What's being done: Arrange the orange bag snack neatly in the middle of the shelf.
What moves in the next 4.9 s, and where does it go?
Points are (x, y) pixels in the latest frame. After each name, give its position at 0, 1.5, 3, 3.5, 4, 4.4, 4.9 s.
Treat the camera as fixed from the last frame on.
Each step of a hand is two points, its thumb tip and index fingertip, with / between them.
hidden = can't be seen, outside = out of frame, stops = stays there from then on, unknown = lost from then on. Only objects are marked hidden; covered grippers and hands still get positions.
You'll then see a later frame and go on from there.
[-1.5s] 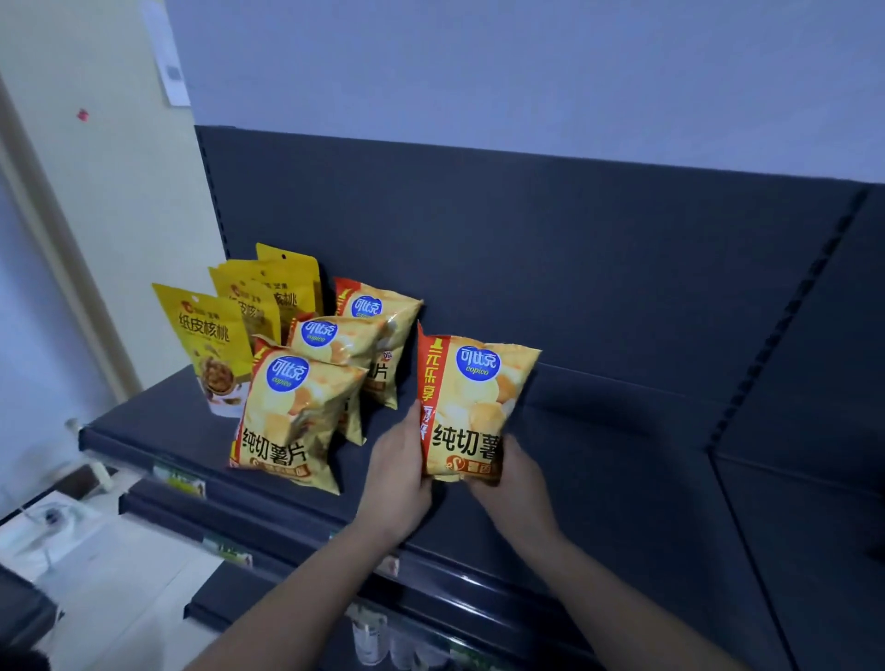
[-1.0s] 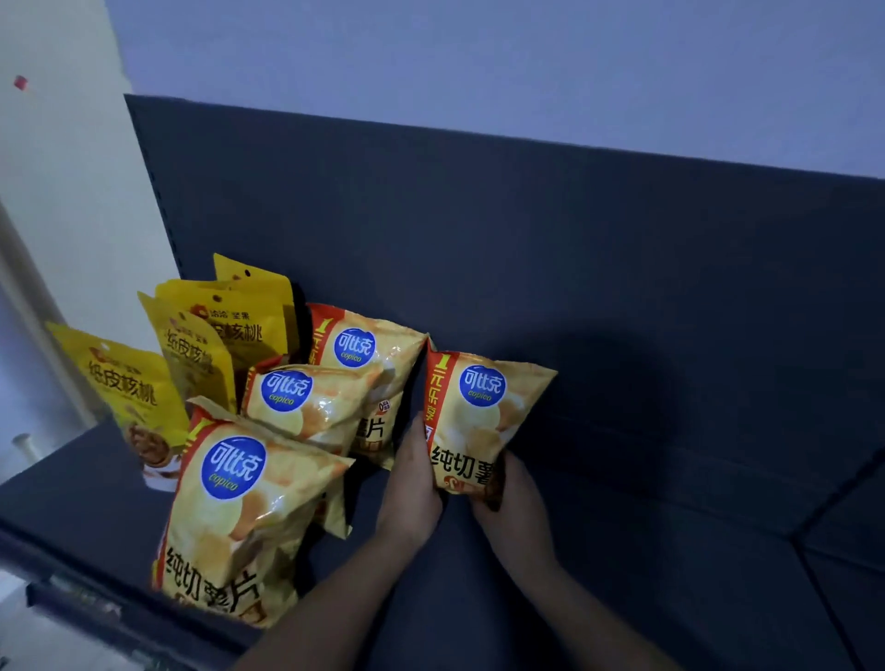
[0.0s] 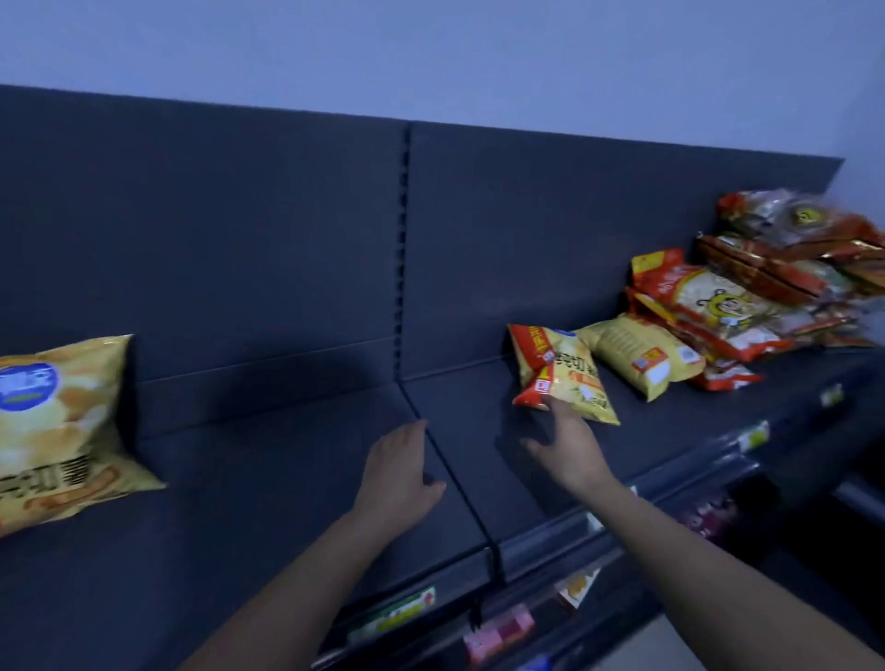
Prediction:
yellow Copico chip bag: (560, 374) (187, 437) hidden hidden hidden hidden outside
yellow Copico chip bag: (640, 353) (640, 353) (640, 353) (640, 353) (637, 343) (627, 334) (536, 393)
left hand: (445, 474)/(436, 433) (105, 574)/(56, 492) (557, 486)/(544, 423) (679, 420)/(647, 388) (661, 388)/(620, 340) (640, 369)/(630, 325) (564, 429)/(489, 414)
right hand: (522, 439)/(538, 397) (152, 573)/(141, 486) (619, 477)/(633, 430) (711, 423)/(714, 382) (672, 379)/(678, 341) (678, 356)/(635, 358) (576, 410)/(534, 408)

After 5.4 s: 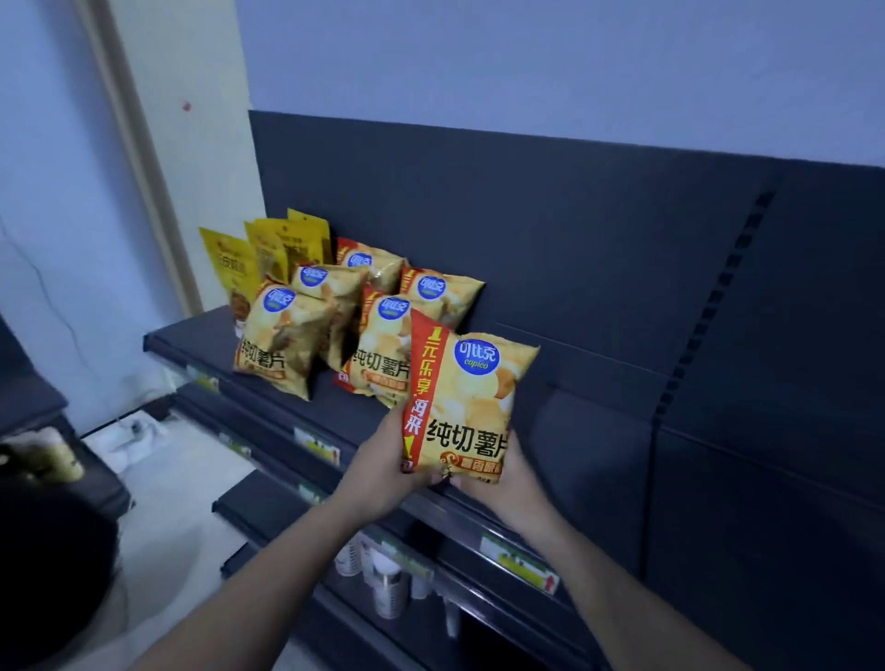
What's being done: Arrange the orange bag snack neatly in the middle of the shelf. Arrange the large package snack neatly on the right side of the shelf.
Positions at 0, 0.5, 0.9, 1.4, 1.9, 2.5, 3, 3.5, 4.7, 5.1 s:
yellow Copico chip bag: (466, 404) (366, 364) (358, 359) stops
orange Wangzai snack pouch with bee: outside outside outside outside outside outside outside outside (679, 413) (587, 329)
left hand: (445, 479)/(417, 390) (343, 412)/(332, 349) (330, 409)/(334, 356) (313, 412)/(312, 360) (532, 536)/(547, 450) outside outside outside (651, 512)/(663, 444) (546, 408)/(556, 360)
right hand: (455, 486)/(479, 428) (352, 426)/(388, 374) (340, 408)/(359, 362) (352, 425)/(403, 387) outside/(662, 635) outside outside outside (652, 527)/(699, 470) (576, 420)/(601, 373)

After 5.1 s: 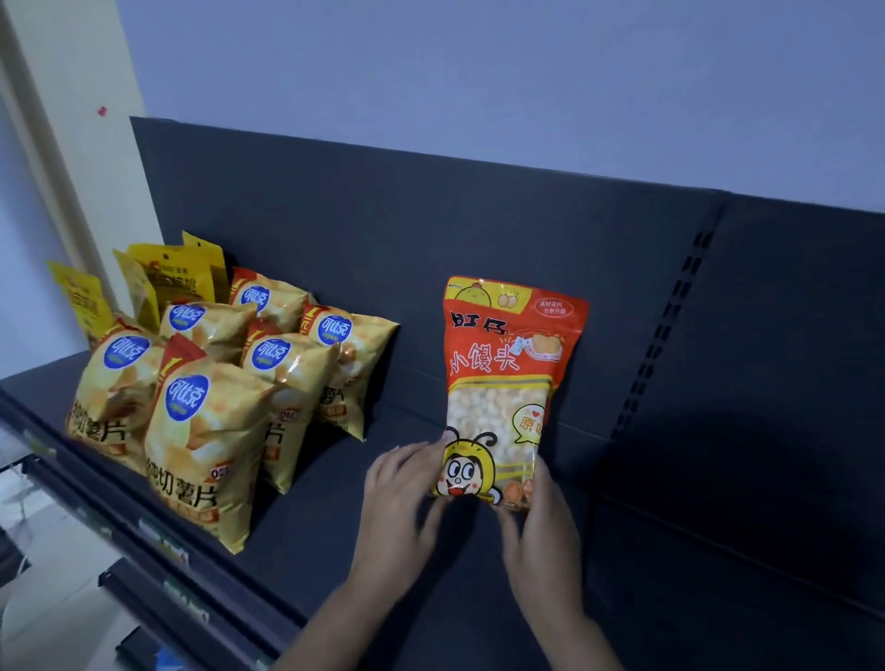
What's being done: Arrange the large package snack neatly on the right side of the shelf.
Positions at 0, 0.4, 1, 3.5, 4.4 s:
orange Wangzai snack pouch with bee: (503, 392) (477, 394) (493, 389) (497, 361) (497, 361)
orange Wangzai snack pouch with cow-costume boy: hidden hidden hidden outside (523, 493)
left hand: (448, 498)/(459, 438) (420, 455)/(413, 400) (432, 469)/(426, 417) outside (516, 615)/(488, 524)
right hand: (490, 509)/(520, 449) (475, 479)/(482, 435) (493, 480)/(524, 449) outside (500, 622)/(519, 555)

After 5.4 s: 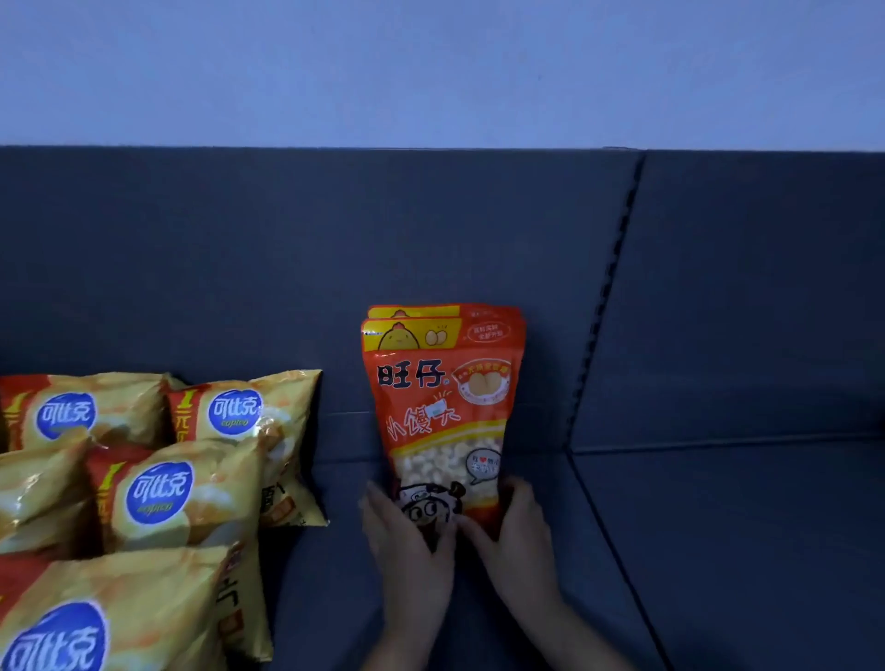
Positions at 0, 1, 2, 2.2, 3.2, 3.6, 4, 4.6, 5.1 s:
orange Wangzai snack pouch with cow-costume boy: (442, 415) hidden hidden hidden (462, 375) stops
orange Wangzai snack pouch with bee: outside outside outside outside (850, 562) (605, 571) (460, 484) (461, 477) (451, 479)
left hand: (454, 516)/(371, 477) outside outside outside outside outside/(553, 667) (465, 618)/(423, 553) (436, 610)/(407, 511) (477, 621)/(478, 562)
right hand: (456, 516)/(497, 478) outside outside outside outside outside/(731, 616) (510, 621)/(520, 497) (487, 593)/(473, 513) (568, 641)/(573, 558)

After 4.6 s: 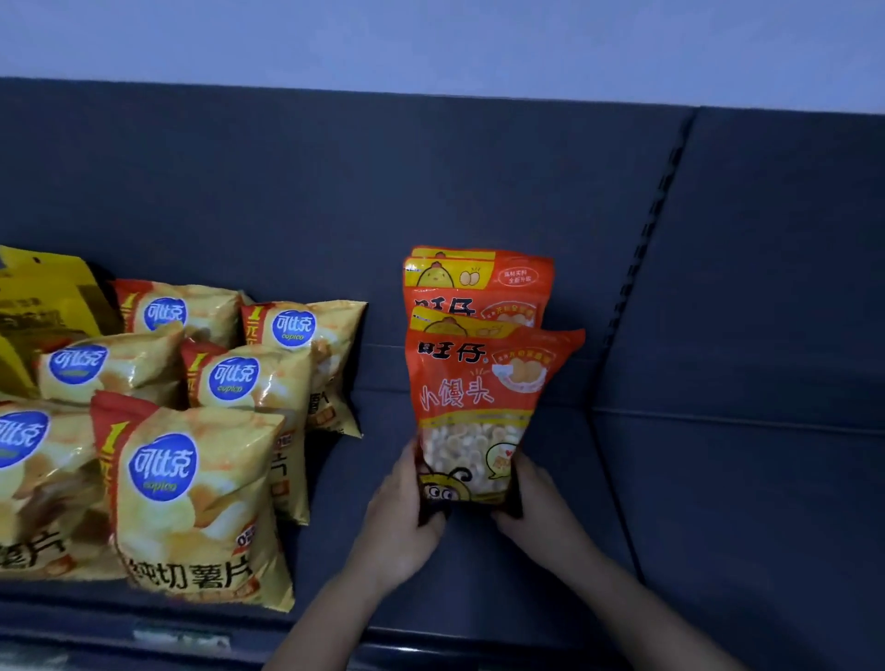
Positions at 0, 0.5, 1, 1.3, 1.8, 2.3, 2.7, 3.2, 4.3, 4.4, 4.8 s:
orange Wangzai snack pouch with bee: (480, 408) (471, 397) hidden hidden hidden hidden hidden (472, 297) stops
orange Wangzai snack pouch with cow-costume boy: outside outside outside outside outside outside outside outside (486, 442) (472, 433) (474, 423)
left hand: (444, 510)/(428, 428) (477, 517)/(483, 470) outside outside outside outside outside outside (478, 515)/(434, 477) (475, 512)/(431, 465) (446, 531)/(407, 489)
right hand: (491, 508)/(486, 440) (556, 553)/(572, 489) outside outside outside outside outside outside (486, 540)/(501, 495) (475, 527)/(487, 477) (478, 532)/(499, 484)

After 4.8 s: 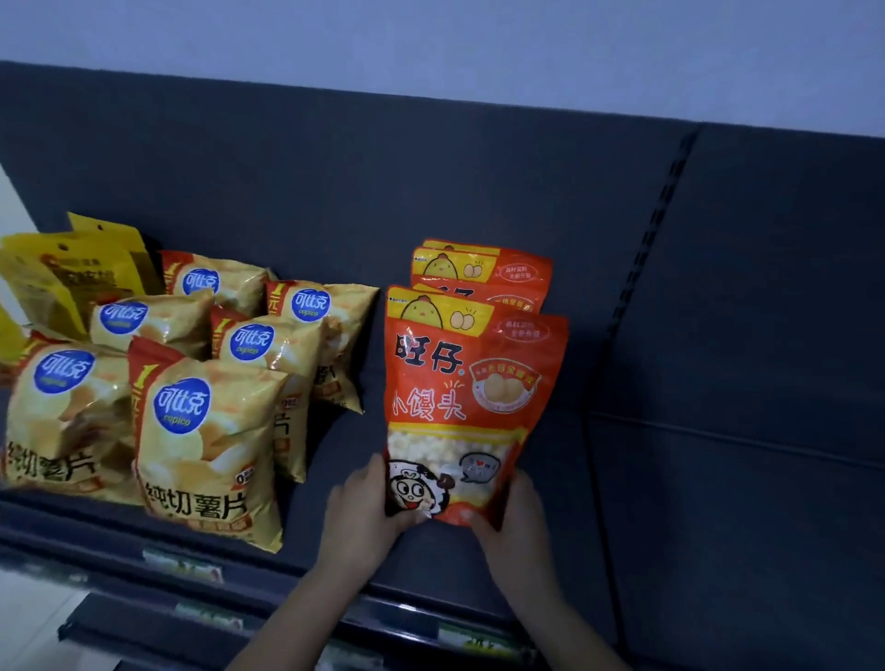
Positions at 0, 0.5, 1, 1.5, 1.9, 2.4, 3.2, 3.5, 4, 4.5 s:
orange Wangzai snack pouch with cow-costume boy: (463, 405) (453, 405) (437, 407) hidden hidden hidden hidden hidden hidden hidden
left hand: (428, 503)/(396, 461) (413, 511)/(375, 446) (573, 570)/(556, 496) outside outside outside outside outside outside outside
right hand: (456, 507)/(481, 465) (462, 519)/(490, 471) (598, 581)/(639, 534) outside outside outside outside outside outside outside

